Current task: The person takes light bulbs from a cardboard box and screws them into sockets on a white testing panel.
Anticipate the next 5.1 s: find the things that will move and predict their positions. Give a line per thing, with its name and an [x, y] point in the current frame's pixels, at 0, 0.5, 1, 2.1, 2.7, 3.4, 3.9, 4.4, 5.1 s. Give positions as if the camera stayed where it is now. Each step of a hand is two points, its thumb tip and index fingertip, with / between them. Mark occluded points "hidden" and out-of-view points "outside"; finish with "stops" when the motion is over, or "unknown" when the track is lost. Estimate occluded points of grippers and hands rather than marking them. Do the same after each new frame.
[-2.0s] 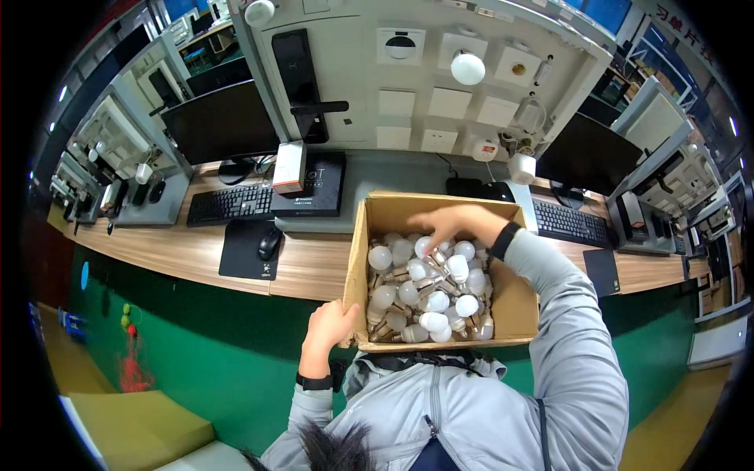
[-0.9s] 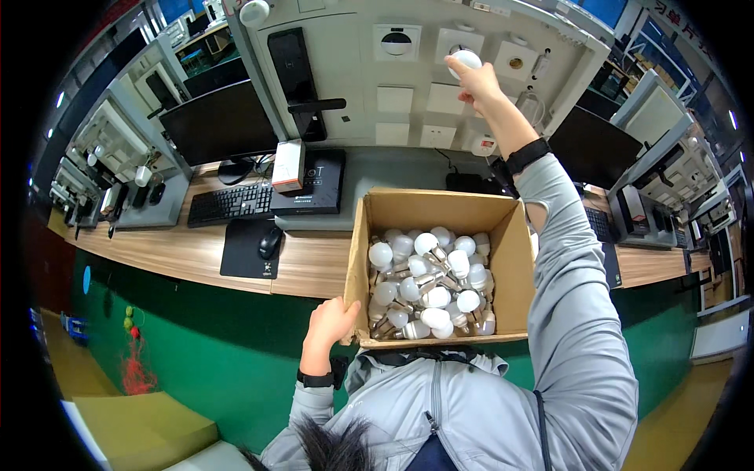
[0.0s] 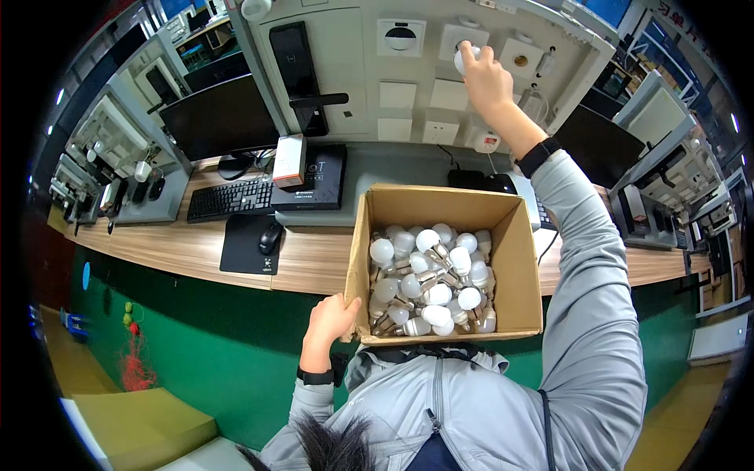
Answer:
white light bulb: [467, 60] [467, 58] [465, 59] [470, 61] [470, 60] [446, 126] [472, 255] [481, 268] hidden
right hand: [472, 75]/[468, 46] [453, 78]/[444, 52] [471, 77]/[451, 59] [479, 77]/[457, 57] [464, 73]/[453, 54] [451, 143]/[434, 117] [471, 270]/[469, 253] [452, 261]/[455, 243] [522, 272]/[530, 280]

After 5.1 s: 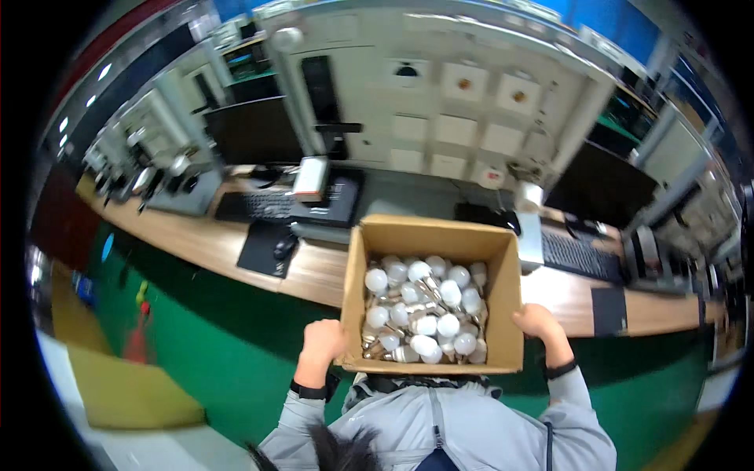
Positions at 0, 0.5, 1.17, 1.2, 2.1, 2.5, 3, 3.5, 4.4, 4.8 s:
cardboard box of light bulbs: [432, 297] [411, 277] [382, 293] [377, 292] [401, 289] [401, 282] [408, 285] [415, 287] [405, 298] [397, 304]
white light bulb: hidden [502, 69] [502, 69] [502, 69] [502, 69] [502, 69] [502, 69] [502, 69] [489, 66] [465, 65]
left hand: [344, 330]/[335, 336] [351, 361]/[345, 375] [405, 383]/[415, 400] [402, 384]/[412, 401] [368, 387]/[361, 407] [350, 368]/[338, 385] [347, 368]/[329, 385] [336, 354]/[316, 367] [332, 366]/[312, 379] [328, 369]/[311, 381]
right hand: [515, 314]/[524, 323] [500, 268]/[511, 274] [424, 236]/[427, 235] [422, 237]/[425, 236] [466, 251]/[472, 251] [465, 259]/[469, 261] [469, 264]/[474, 269] [520, 82]/[501, 89] [461, 73]/[458, 50] [455, 42]/[454, 53]

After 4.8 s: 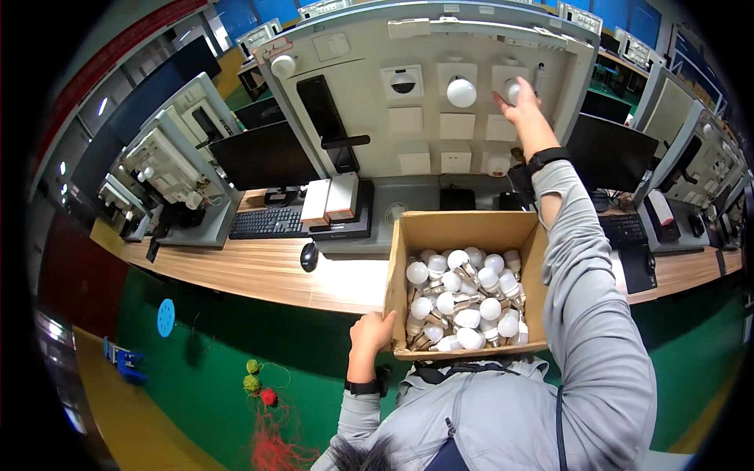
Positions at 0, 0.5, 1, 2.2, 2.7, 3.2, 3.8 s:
white light bulb: [515, 92] [513, 88] [506, 94] [484, 102] [490, 256] [470, 260] [470, 260]
white light bulb: [461, 93] [461, 93] [461, 93] [461, 93] [461, 93] [461, 93] [442, 93]
right hand: [517, 75]/[527, 85] [511, 99]/[503, 85] [501, 88]/[505, 79] [498, 111]/[482, 97] [504, 262]/[493, 252] [458, 113]/[458, 125] [426, 98]/[449, 84]

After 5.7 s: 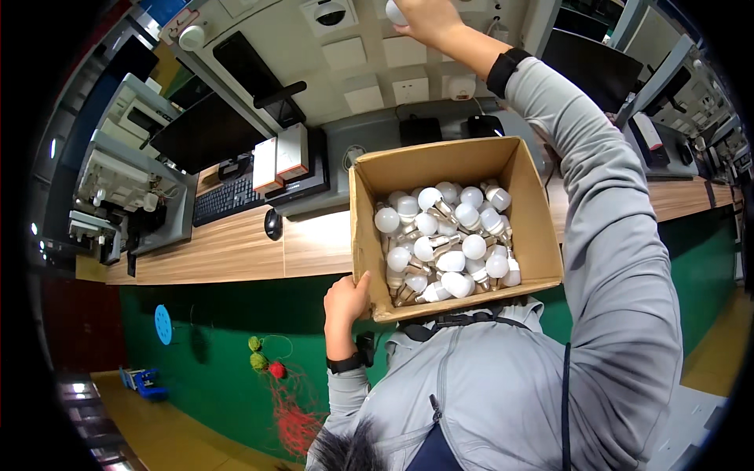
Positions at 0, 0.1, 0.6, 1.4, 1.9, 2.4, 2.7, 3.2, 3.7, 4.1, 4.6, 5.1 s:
cardboard box of light bulbs: [452, 231] [453, 230] [454, 232] [451, 220] [434, 236] [324, 319] [269, 354] [215, 331] [197, 280] [193, 265] [201, 263] [200, 264]
white light bulb: [397, 12] [396, 7] [449, 166] hidden hidden hidden hidden hidden hidden hidden hidden hidden
left hand: [368, 273]/[358, 288] [368, 273]/[358, 289] [370, 273]/[359, 286] [374, 271]/[366, 276] [373, 303]/[369, 317] [307, 387]/[315, 396] [282, 415]/[294, 424] [230, 391]/[239, 401] [189, 326]/[193, 335] [177, 290]/[181, 296] [126, 228]/[131, 230] [118, 201]/[125, 199]
right hand: [394, 18]/[384, 0] [401, 18]/[390, 10] [468, 179]/[445, 163] [539, 242]/[546, 234] [527, 219]/[540, 223] [401, 277]/[423, 269] [304, 303]/[323, 293] [232, 285]/[245, 277] [223, 252]/[238, 249] [220, 271]/[230, 268] [219, 294]/[223, 284] [217, 294]/[221, 283]

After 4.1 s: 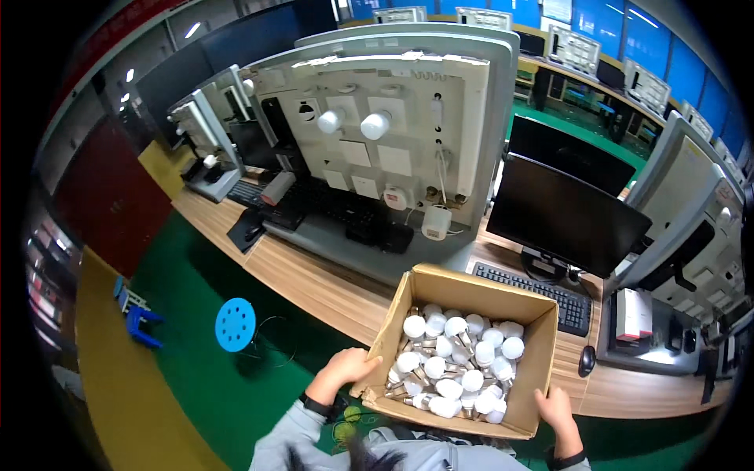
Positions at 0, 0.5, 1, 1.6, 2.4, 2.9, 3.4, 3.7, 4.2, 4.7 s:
left hand: [382, 361]/[366, 366] [359, 188]/[361, 200] [364, 129]/[367, 138] [226, 242]/[236, 246] [364, 118]/[372, 138] [386, 118]/[391, 127] [388, 119]/[389, 130] [387, 124]/[366, 127] [392, 137]/[369, 126] [368, 124]/[388, 139]
right hand: [537, 392]/[543, 390] [525, 421]/[537, 410] [526, 421]/[540, 410] [534, 409]/[543, 405] [533, 411]/[547, 409] [535, 413]/[546, 413] stops

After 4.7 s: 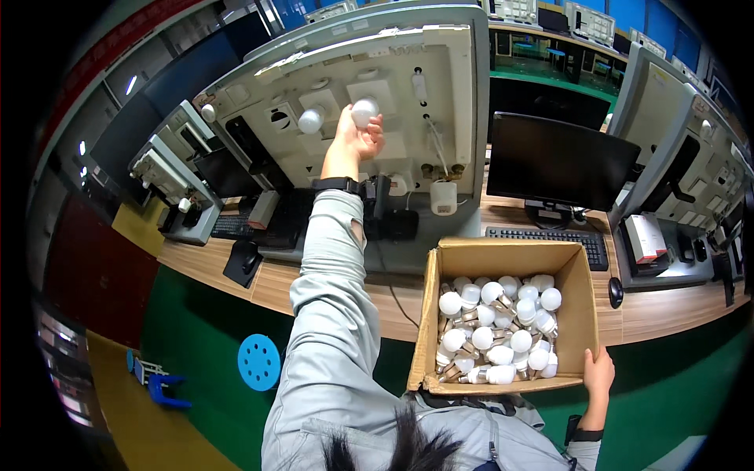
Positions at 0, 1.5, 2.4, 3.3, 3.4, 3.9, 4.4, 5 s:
white light bulb: [364, 113] [363, 112] [367, 122] [464, 323] [464, 323] hidden hidden hidden
left hand: [351, 105]/[379, 115] [381, 103]/[355, 106] [355, 119]/[375, 130] [437, 250]/[447, 224] [375, 171]/[369, 147] [316, 134]/[300, 110] [317, 125]/[294, 124] [297, 120]/[318, 131]

